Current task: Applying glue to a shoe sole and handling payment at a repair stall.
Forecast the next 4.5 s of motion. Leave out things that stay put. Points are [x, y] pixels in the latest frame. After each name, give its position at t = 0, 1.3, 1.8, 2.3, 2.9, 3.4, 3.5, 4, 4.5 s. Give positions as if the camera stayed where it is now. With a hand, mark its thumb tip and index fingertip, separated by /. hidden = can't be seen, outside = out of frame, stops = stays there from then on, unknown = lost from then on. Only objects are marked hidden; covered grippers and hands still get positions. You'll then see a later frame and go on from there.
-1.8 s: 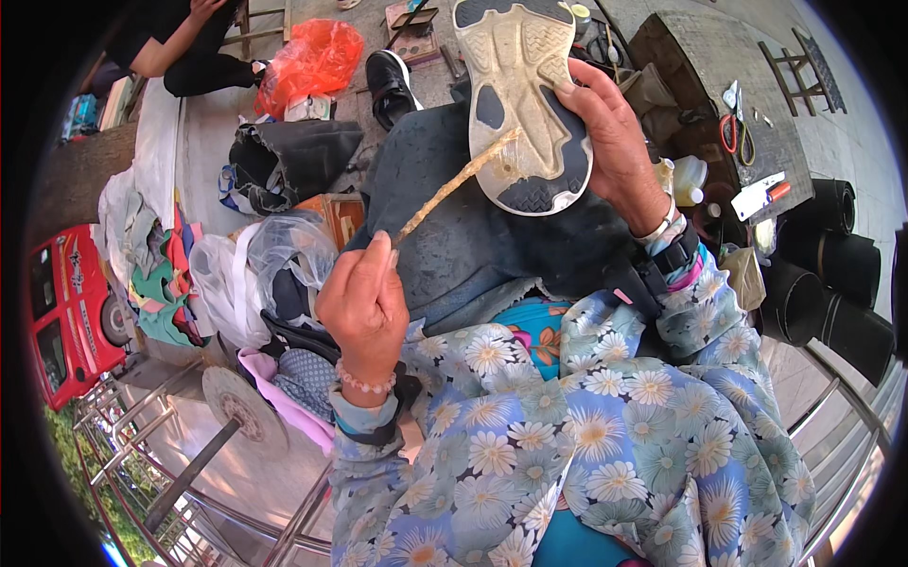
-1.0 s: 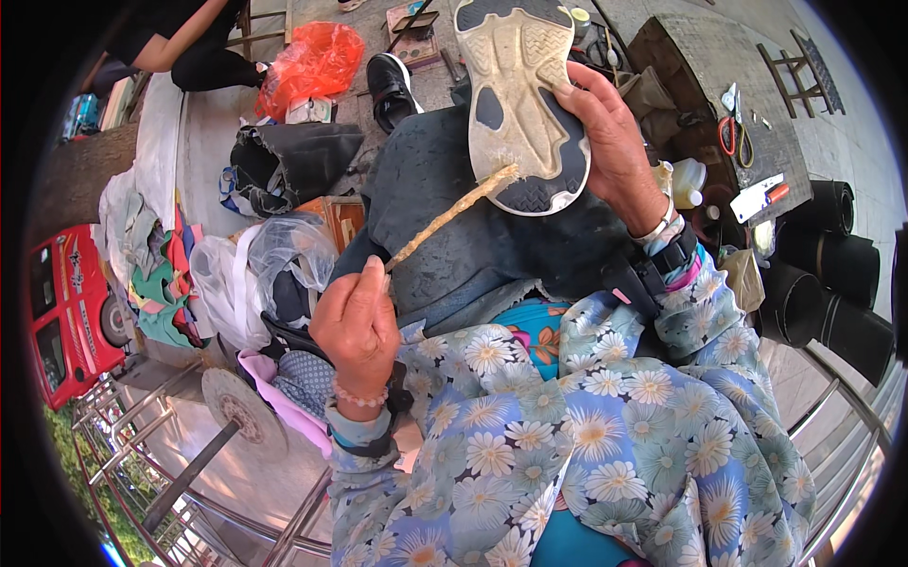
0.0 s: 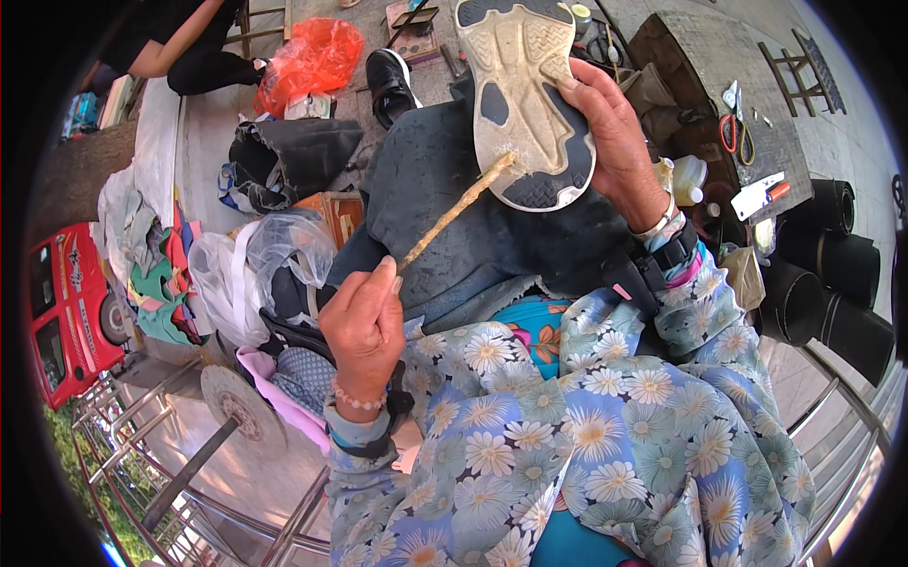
glue-coated stick: [454, 211] [459, 195] [431, 160] [450, 209] [446, 204] [460, 207] [461, 209] [468, 215] [454, 214]
left hand: [389, 283]/[388, 261] [384, 258]/[386, 237] [371, 244]/[369, 223] [370, 279]/[372, 256] [378, 280]/[379, 255] [392, 275]/[396, 257] [398, 277]/[400, 258] [393, 277]/[399, 260] [383, 277]/[387, 261]

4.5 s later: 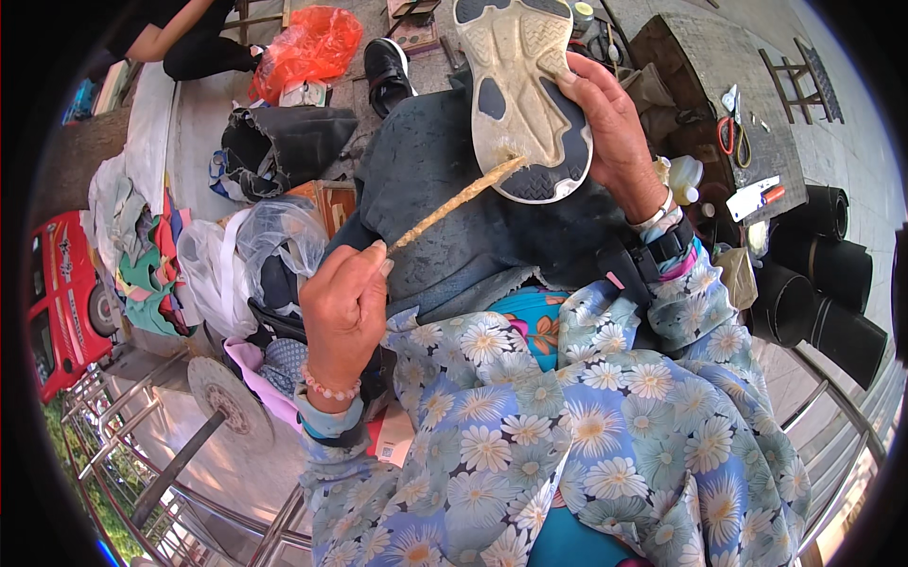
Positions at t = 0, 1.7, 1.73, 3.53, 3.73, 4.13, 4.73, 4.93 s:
glue-coated stick: [453, 203] [460, 205] [463, 204] [453, 206] [397, 187] [447, 206] [450, 198] [432, 200]
left hand: [377, 265]/[382, 249] [399, 276]/[402, 259] [400, 276]/[403, 259] [375, 273]/[379, 252] [343, 270]/[344, 249] [371, 277]/[371, 257] [373, 271]/[378, 249] [366, 276]/[369, 257]

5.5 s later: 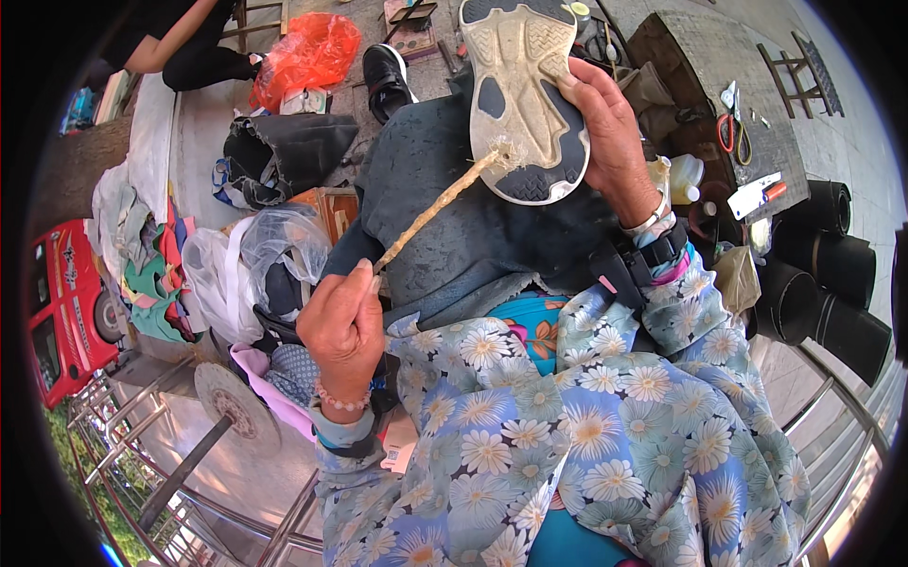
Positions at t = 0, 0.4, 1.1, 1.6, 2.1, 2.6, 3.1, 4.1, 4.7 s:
glue-coated stick: [436, 207] [440, 208] [441, 205] [433, 216] [441, 206] [456, 218] [460, 228] [463, 74] [295, 125]
left hand: [367, 280]/[368, 262] [364, 281]/[367, 259] [369, 281]/[374, 260] [356, 295]/[364, 272] [372, 292]/[380, 269] [390, 302]/[402, 284] [391, 315]/[404, 294] [469, 160]/[470, 152] [350, 171]/[355, 181]

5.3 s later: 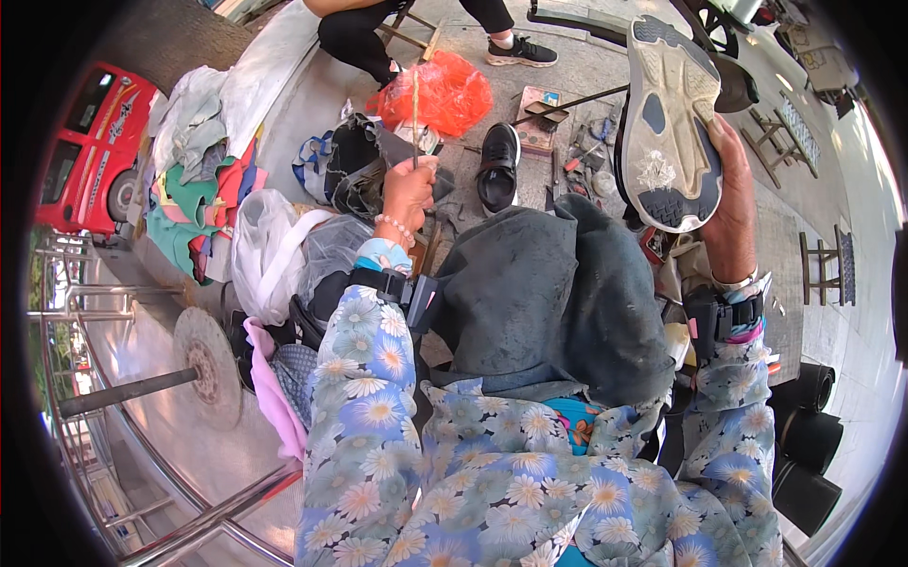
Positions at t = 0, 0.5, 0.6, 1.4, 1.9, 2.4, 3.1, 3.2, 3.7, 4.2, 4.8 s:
black sneaker with cream sole: [672, 125] [550, 95] [530, 91] [276, 17] stops
glue-coated stick: [416, 116] [419, 173] [415, 176] [422, 203] [479, 224] [746, 233] [750, 260] [750, 255] stops
purple banknote: hidden [476, 42] [476, 42] [476, 42] [476, 42] [476, 42] [476, 42] [476, 42] [476, 42] [424, 81] [493, 190]
left hand: [434, 168]/[438, 163] [441, 213]/[442, 219] [440, 214]/[441, 226] [456, 253]/[482, 259] [490, 282]/[522, 274] [535, 296]/[533, 269] [547, 294]/[544, 274] [546, 291]/[544, 272] [488, 205]/[492, 223] [416, 97]/[416, 106] [481, 195]/[486, 191]
right hand: [715, 133]/[699, 113] [582, 88]/[577, 76] [561, 79]/[556, 70] [505, 70]/[498, 74] [516, 328]/[512, 336] [715, 266]/[707, 265] [739, 287]/[743, 286] [736, 282]/[739, 280] [638, 258]/[642, 229] [594, 276]/[600, 253] [576, 257]/[580, 230]

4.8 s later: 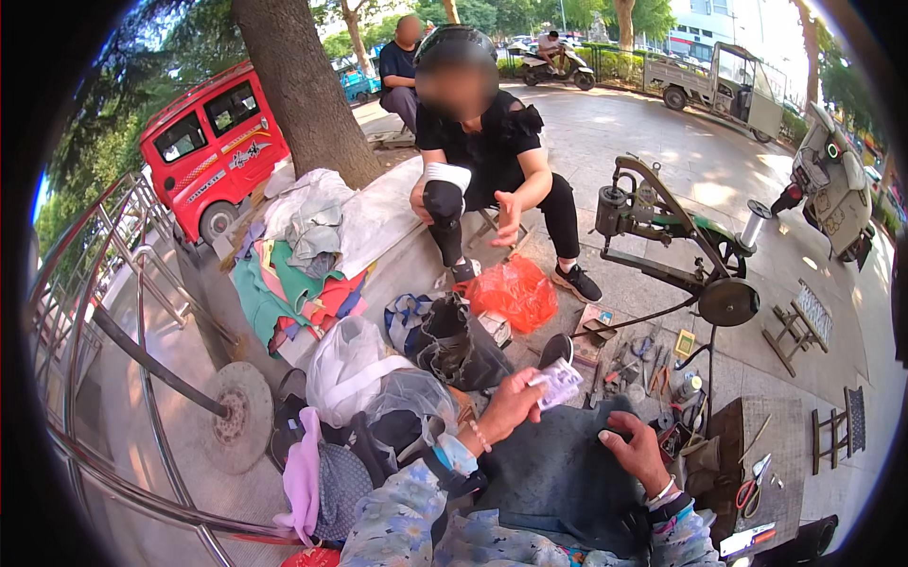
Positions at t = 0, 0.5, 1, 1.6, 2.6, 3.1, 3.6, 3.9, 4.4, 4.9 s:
purple banknote: [556, 383] [560, 436] [555, 481] [598, 479] [577, 502] [568, 502] [556, 518] [597, 523] [618, 542] [601, 518]
black zippered bag: [372, 451] [372, 451] [372, 451] [372, 451] [383, 461] [358, 464] [453, 459] [580, 471] [623, 490] [630, 487]
left hand: [544, 385]/[547, 383] [549, 456]/[558, 426] [523, 482]/[538, 470] [508, 512]/[511, 508] [385, 478]/[365, 456] [308, 461]/[307, 446] [384, 454]/[388, 427] [512, 437]/[529, 423] [591, 566]/[613, 515] [579, 511]/[586, 499]
right hand: [600, 440]/[607, 421] [584, 429]/[578, 441] [576, 486]/[567, 495] [624, 455]/[607, 454] [591, 480]/[586, 464] [583, 476]/[574, 470] [566, 525]/[559, 513] [608, 537]/[607, 521] [608, 565]/[609, 544] [618, 530]/[613, 516]

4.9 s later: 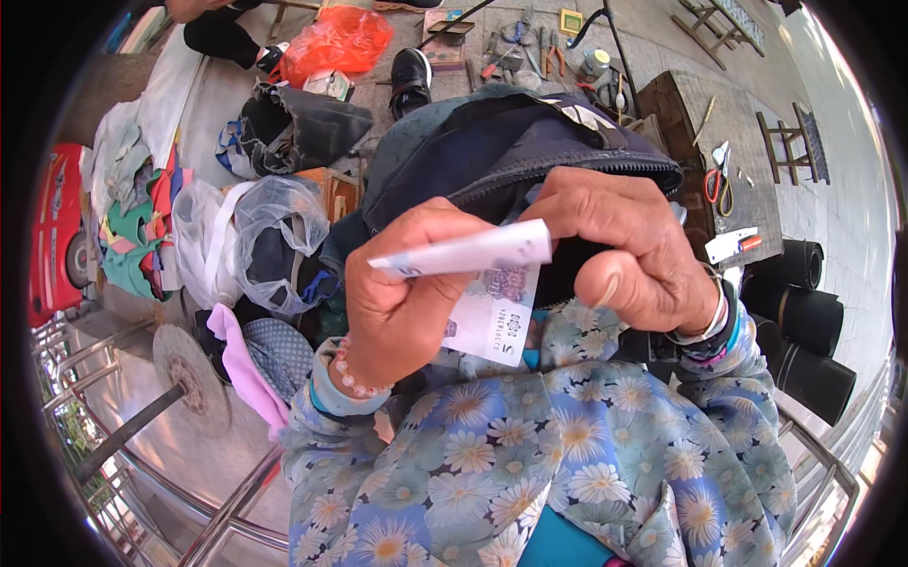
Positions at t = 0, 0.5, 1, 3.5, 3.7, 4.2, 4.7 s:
purple banknote: [485, 283] [498, 379] [483, 352] hidden hidden hidden hidden
black zippered bag: [518, 177] [537, 186] [503, 185] [487, 189] [512, 170] [541, 185] [513, 185]
left hand: [475, 258]/[480, 230] [461, 361]/[468, 341] [415, 340]/[441, 323] [398, 134]/[397, 114] [418, 120]/[430, 97] [402, 175]/[428, 144] [393, 156]/[397, 133]
right hand: [559, 282]/[539, 250] [546, 146]/[496, 95] [549, 184]/[524, 185] [551, 188]/[530, 178] [544, 195]/[527, 184] [472, 222]/[445, 204] [475, 217]/[464, 208]

